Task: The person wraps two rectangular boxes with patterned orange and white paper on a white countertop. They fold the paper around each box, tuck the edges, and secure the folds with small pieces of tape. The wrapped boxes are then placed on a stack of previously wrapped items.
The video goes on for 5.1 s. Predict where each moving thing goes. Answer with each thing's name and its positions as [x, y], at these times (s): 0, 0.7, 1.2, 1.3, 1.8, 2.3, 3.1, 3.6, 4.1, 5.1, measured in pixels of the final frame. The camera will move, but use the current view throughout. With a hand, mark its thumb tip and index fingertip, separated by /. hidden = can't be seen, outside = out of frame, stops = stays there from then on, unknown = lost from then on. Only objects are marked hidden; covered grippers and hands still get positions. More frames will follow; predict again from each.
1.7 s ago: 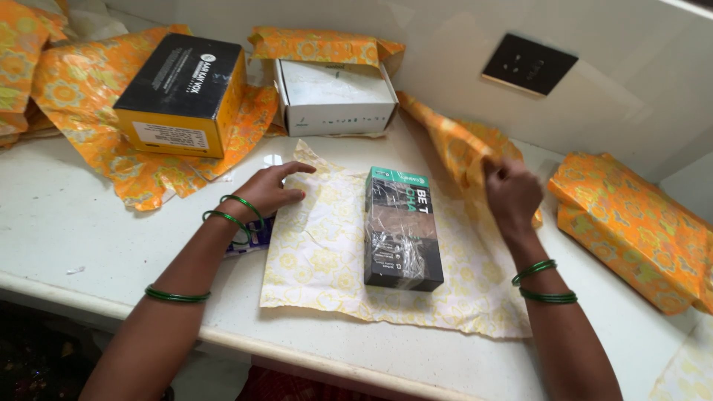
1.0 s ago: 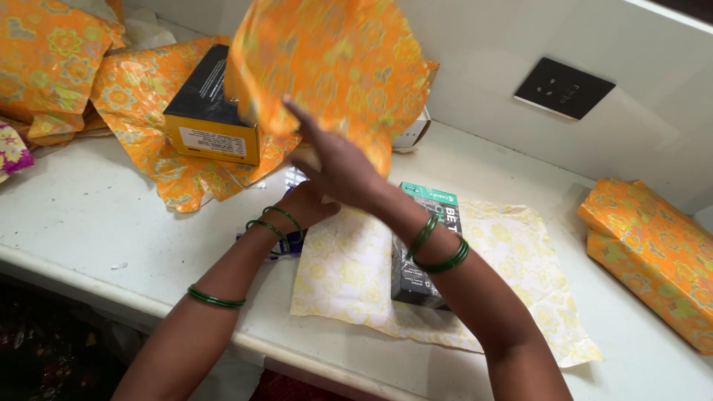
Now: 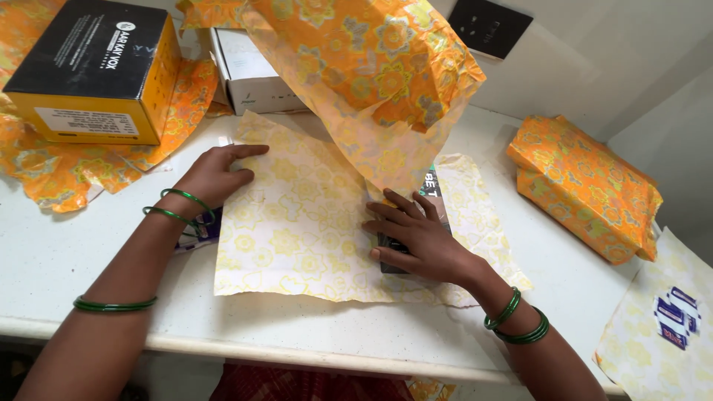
black and green box: [414, 223] [414, 223] [414, 223] [414, 223] [414, 223] [414, 223] [414, 223] [414, 223] [431, 210] [410, 210]
small orange floral wrapping sheet: [356, 223] [363, 223] [376, 231] [378, 227] [354, 225] [341, 228] [343, 237] [351, 232] [348, 224] [353, 218]
large crumpled orange floral wrapping sheet: [368, 78] [349, 80] [264, 48] [216, 64] [275, 93] stops
left hand: [247, 178]/[264, 152] [268, 178]/[283, 156] [277, 187]/[285, 168] [278, 180]/[287, 160] [270, 175]/[275, 149] [249, 184]/[255, 160] [254, 188]/[261, 162] [254, 185]/[257, 159] [249, 180]/[256, 152] [249, 173]/[251, 149]
right hand: [375, 253]/[367, 227] [404, 154]/[408, 149] [213, 99]/[206, 73] [190, 139]/[176, 103] [410, 210]/[402, 177] [420, 245]/[413, 206] [428, 252]/[421, 213] [482, 200]/[487, 187] [446, 207]/[446, 195] [489, 191]/[494, 190]

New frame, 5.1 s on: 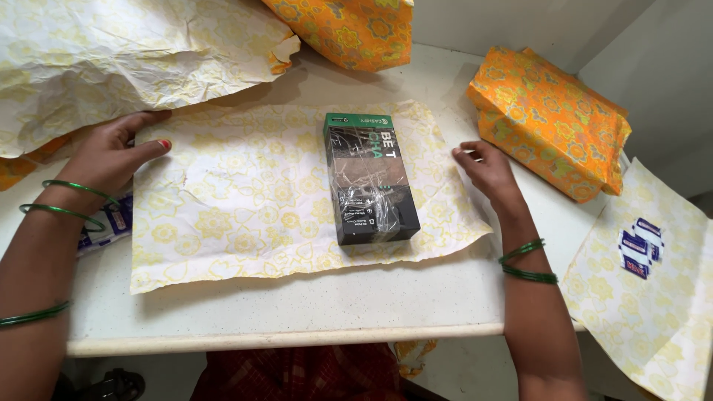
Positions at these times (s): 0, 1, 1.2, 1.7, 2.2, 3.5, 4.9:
black and green box: [370, 178] [370, 178] [344, 183] [345, 197] [361, 184] [335, 212] [338, 199]
small orange floral wrapping sheet: [306, 192] [283, 194] [278, 190] [263, 191] [265, 195] [264, 214] [265, 210]
left hand: [169, 148]/[171, 119] [179, 133]/[172, 102] [151, 100]/[140, 94] [377, 151]/[379, 150] [385, 103]/[373, 95] [360, 188]/[356, 186] [336, 245]/[329, 234]
right hand: [458, 149]/[464, 147] [363, 164]/[361, 174] [363, 202]/[353, 187] [357, 223]/[348, 203] [363, 227]/[355, 201] [380, 198]/[374, 166] [384, 200]/[376, 171]

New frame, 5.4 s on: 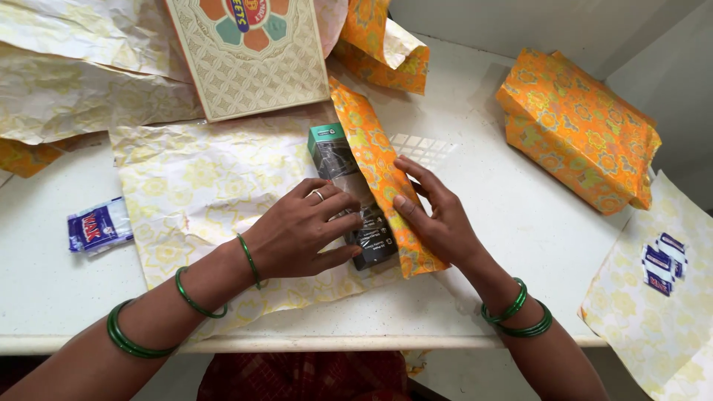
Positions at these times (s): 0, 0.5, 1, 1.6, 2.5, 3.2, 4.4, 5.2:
black and green box: [352, 196] [352, 195] [367, 192] [366, 188] [334, 195] [330, 206] [328, 209] hidden
small orange floral wrapping sheet: [273, 206] [271, 205] [302, 198] [298, 196] [268, 202] [267, 211] [261, 226] [375, 175]
left hand: [356, 251]/[356, 224] [359, 258]/[364, 212] [391, 233]/[402, 192] [394, 221]/[407, 185] [345, 220]/[357, 181] [332, 238]/[343, 203] [151, 239]/[97, 174] [412, 106]/[423, 83]
right hand: [397, 202]/[396, 163] [405, 192]/[411, 158] [447, 168]/[452, 143] [456, 162]/[455, 141] [371, 239]/[357, 193] [374, 221]/[364, 181] [361, 236]/[352, 191] [354, 244]/[347, 212]

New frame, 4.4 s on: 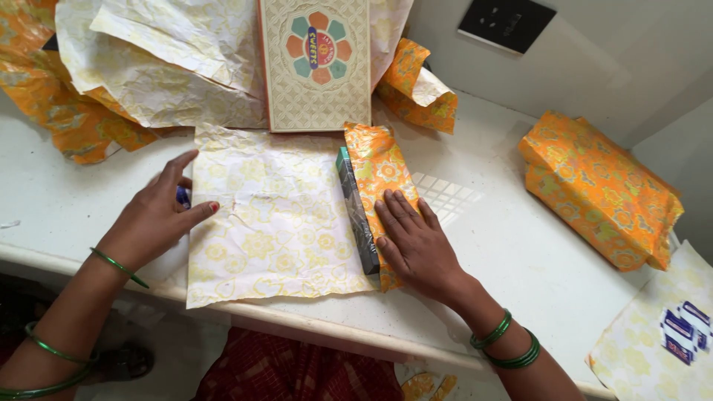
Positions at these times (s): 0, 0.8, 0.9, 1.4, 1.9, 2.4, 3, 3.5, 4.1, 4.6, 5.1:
small orange floral wrapping sheet: [301, 214] [403, 190] [402, 188] [389, 200] [382, 202] [379, 195] [431, 207] [430, 204] [425, 204] [448, 220] [444, 222]
left hand: [216, 206]/[192, 151] [444, 137]/[456, 120] [445, 151]/[456, 139] [429, 169]/[438, 159] [423, 171]/[430, 159] [424, 165]/[427, 155] [378, 189]/[362, 196] [373, 174]/[361, 196] [366, 176]/[362, 195] [425, 220]/[436, 212] [461, 251]/[484, 224]
right hand: [382, 239]/[381, 200] [375, 245]/[374, 218] [374, 247]/[371, 219] [370, 255]/[363, 227] [421, 262]/[413, 264] [335, 245]/[353, 239] [471, 284]/[472, 261] [464, 293]/[468, 271] [463, 291]/[466, 273] [481, 291]/[484, 274] [495, 260]/[495, 243]

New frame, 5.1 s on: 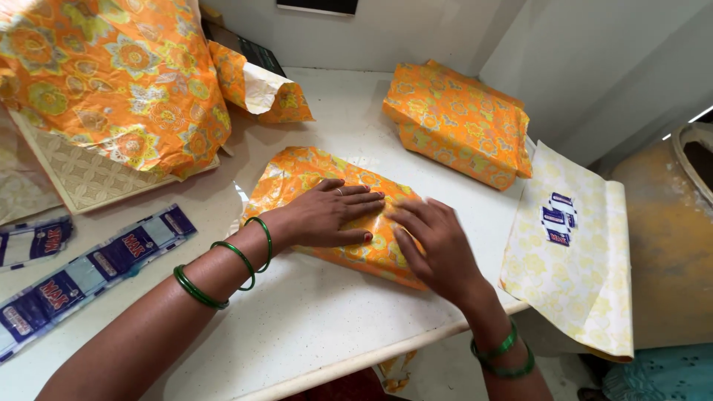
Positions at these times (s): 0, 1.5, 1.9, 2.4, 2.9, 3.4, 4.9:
small orange floral wrapping sheet: [340, 217] [338, 237] [348, 250] [343, 257] [337, 249] [306, 207] [307, 208]
left hand: [368, 240]/[380, 200] [337, 278]/[367, 247] [314, 254]/[326, 207] [296, 257]/[312, 209] [282, 256]/[295, 203] [296, 256]/[298, 221] [349, 294]/[334, 257]
right hand: [400, 236]/[395, 218] [386, 276]/[390, 238] [389, 274]/[388, 237] [408, 283]/[412, 233] [413, 273]/[412, 229] [370, 191]/[363, 164] [359, 188]/[345, 182]

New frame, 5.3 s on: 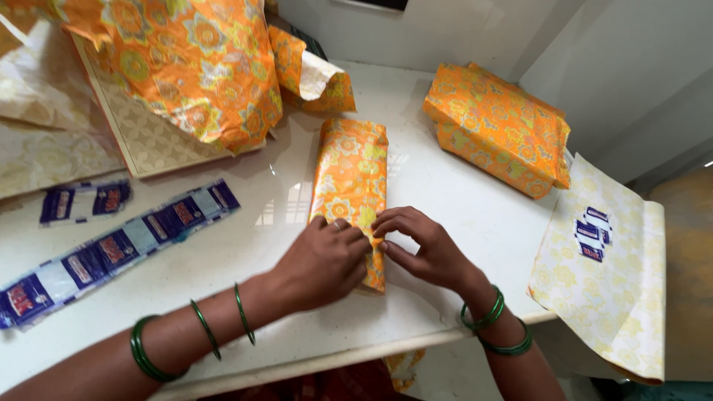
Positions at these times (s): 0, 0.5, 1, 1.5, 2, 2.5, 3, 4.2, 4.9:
small orange floral wrapping sheet: [350, 203] [346, 206] [349, 205] [348, 203] [346, 199] [349, 197] [348, 192] [342, 191] [345, 178]
left hand: [363, 263]/[359, 253] [327, 255]/[329, 251] [305, 262]/[324, 259] [312, 265]/[317, 257] [314, 263]/[325, 252] [319, 281]/[320, 261] [331, 304]/[318, 259] [323, 251]/[331, 253] [342, 266]/[344, 225]
right hand: [382, 248]/[380, 238] [376, 259]/[377, 251] [371, 262]/[387, 250] [405, 267]/[379, 263] [379, 278]/[369, 270] [375, 269]/[371, 260] [370, 269]/[370, 258] [369, 256]/[365, 252] [375, 241]/[368, 227]

